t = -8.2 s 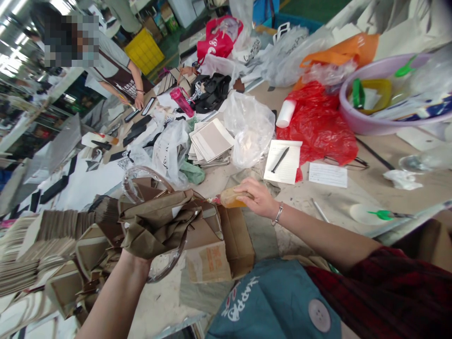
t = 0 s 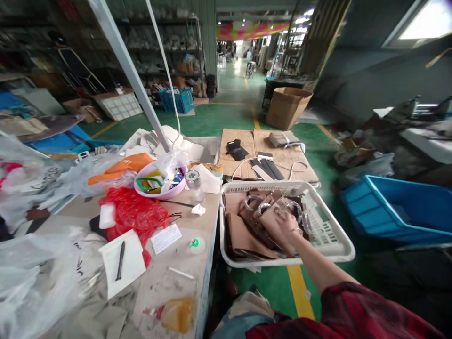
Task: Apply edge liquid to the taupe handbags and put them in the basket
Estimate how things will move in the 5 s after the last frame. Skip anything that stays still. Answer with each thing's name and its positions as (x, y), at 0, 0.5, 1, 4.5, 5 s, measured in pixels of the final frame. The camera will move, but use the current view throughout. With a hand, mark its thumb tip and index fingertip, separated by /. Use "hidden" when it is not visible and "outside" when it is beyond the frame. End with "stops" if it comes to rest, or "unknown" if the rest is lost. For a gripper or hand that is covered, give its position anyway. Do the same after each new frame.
right hand: (275, 219)/(279, 212) (289, 223)/(291, 217) (322, 184)/(313, 198) unknown

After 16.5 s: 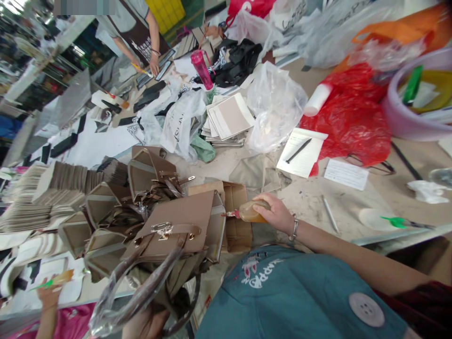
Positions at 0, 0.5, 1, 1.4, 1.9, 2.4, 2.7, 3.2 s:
amber squeeze bottle with red nozzle: (252, 212) (250, 212) (253, 211) (251, 213) (250, 208) (247, 208) (248, 191) (248, 191)
taupe handbag with wrapped handles: hidden (183, 216) (184, 213) (179, 210) (180, 201) (180, 191) stops
right hand: (255, 206)/(253, 202) (254, 207)/(252, 203) (257, 211)/(254, 206) (256, 213)/(252, 207) (258, 212)/(251, 206) (257, 212)/(250, 208) (255, 196)/(250, 190) (253, 192)/(250, 185)

